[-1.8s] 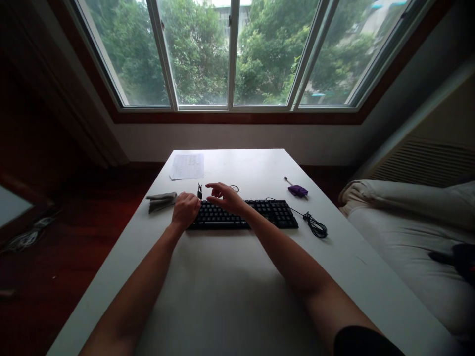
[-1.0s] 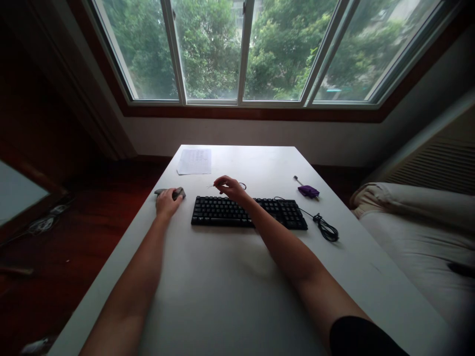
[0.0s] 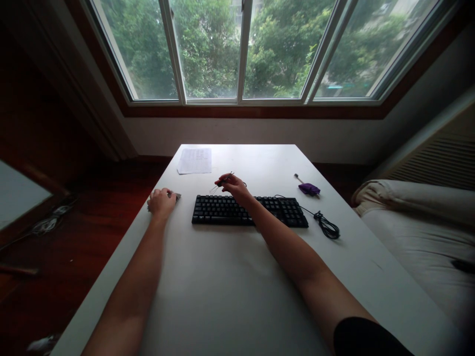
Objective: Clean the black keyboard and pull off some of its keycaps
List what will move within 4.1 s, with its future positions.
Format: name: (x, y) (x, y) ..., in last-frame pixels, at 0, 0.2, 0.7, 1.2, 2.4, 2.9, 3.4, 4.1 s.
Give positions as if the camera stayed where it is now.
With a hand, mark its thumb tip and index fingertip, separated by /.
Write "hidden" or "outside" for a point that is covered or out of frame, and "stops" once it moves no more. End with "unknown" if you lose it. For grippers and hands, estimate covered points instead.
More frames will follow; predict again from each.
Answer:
black wire keycap puller: (219, 183) (218, 183) (215, 188) (203, 184) (199, 186) (219, 183) (231, 189) (202, 186)
left hand: (173, 192)/(170, 192) (176, 193)/(172, 192) (174, 199)/(174, 193) (193, 198)/(195, 196) (195, 199)/(196, 198) (195, 198)/(193, 203) (197, 200)/(197, 203) (198, 202)/(198, 202)
right hand: (222, 184)/(222, 179) (222, 184)/(220, 179) (215, 187)/(216, 184) (203, 184)/(201, 183) (200, 188)/(198, 189) (218, 184)/(218, 185) (229, 188)/(229, 189) (203, 187)/(202, 189)

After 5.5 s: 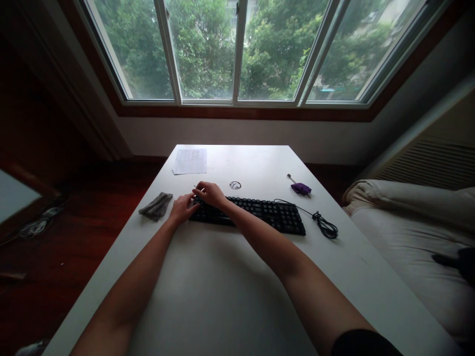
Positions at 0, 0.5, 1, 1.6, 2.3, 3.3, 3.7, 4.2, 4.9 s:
black wire keycap puller: (197, 191) (201, 186) (199, 187) (205, 188) (207, 198) (239, 201) (235, 203) (235, 206) (233, 207)
black keycap: hidden hidden hidden hidden hidden (195, 187) (198, 178) (199, 180) (200, 181)
left hand: (199, 205)/(197, 194) (199, 205)/(197, 193) (199, 205)/(197, 194) (198, 204)/(196, 193) (200, 203)/(204, 197) (196, 190)/(196, 186) (199, 181)/(199, 178) (200, 182)/(200, 179) (202, 192)/(205, 191)
right hand: (195, 191)/(197, 191) (199, 185)/(200, 187) (197, 186)/(198, 188) (206, 185)/(207, 187) (207, 197)/(207, 198) (235, 200)/(235, 202) (235, 204)/(233, 207) stops

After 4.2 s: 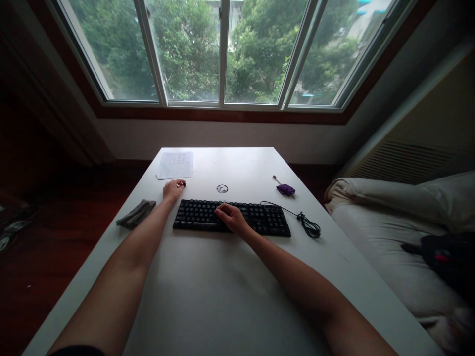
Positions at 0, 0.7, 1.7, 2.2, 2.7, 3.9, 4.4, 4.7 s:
black wire keycap puller: (219, 211) (217, 211) (192, 191) (189, 193) (194, 194) (198, 198) (199, 199) (204, 201)
left hand: (184, 186)/(185, 182) (187, 197)/(189, 196) (184, 204)/(185, 202) (187, 207)/(188, 203) (186, 204)/(186, 201) (189, 207)/(194, 202) (189, 207)/(193, 201) (181, 204)/(182, 197)
right hand: (216, 210)/(218, 214) (216, 211)/(216, 213) (193, 189)/(193, 189) (187, 192)/(187, 193) (194, 193)/(194, 195) (198, 198)/(199, 200) (200, 197)/(201, 198) (203, 199)/(205, 201)

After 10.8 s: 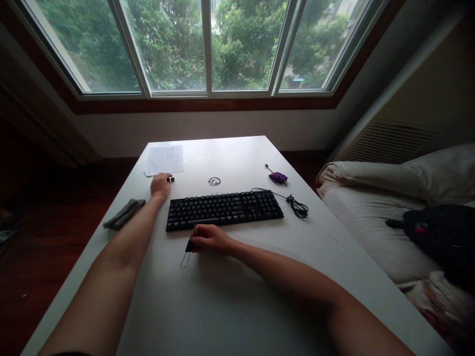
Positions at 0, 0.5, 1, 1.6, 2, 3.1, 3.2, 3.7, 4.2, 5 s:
black wire keycap puller: (189, 246) (190, 246) (190, 246) (190, 246) (190, 246) (194, 234) (196, 223) (215, 189) (199, 186) (184, 183)
left hand: (166, 182)/(172, 176) (167, 182)/(172, 177) (169, 181)/(173, 177) (170, 181)/(174, 178) (171, 181)/(174, 177) (169, 194)/(172, 193) (171, 200)/(173, 198) (171, 205)/(174, 201) (173, 209)/(175, 198) (174, 210)/(177, 201)
right hand: (191, 241)/(193, 241) (191, 241)/(193, 241) (191, 240)/(193, 241) (192, 240)/(193, 241) (191, 240)/(193, 241) (197, 224)/(198, 225) (198, 215)/(200, 217) (215, 184)/(217, 189) (198, 182)/(198, 183) (182, 179)/(183, 181)

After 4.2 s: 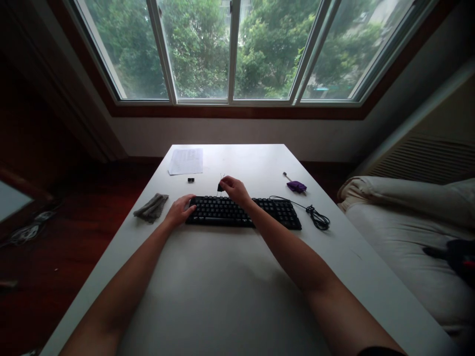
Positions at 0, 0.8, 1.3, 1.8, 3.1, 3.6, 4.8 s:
black wire keycap puller: (221, 187) (207, 183) (208, 189) (213, 190) (213, 199) (214, 199) (192, 238)
black keycap: hidden hidden hidden hidden hidden (206, 202) (191, 183)
left hand: (195, 205)/(197, 196) (197, 207)/(199, 199) (197, 207)/(198, 199) (197, 207)/(198, 199) (204, 206)/(209, 203) (204, 207)/(209, 202) (193, 186)/(194, 179)
right hand: (221, 183)/(221, 184) (206, 179)/(206, 181) (208, 189)/(208, 189) (214, 188)/(216, 191) (213, 200)/(214, 202) (214, 200)/(214, 201) (194, 237)/(197, 236)

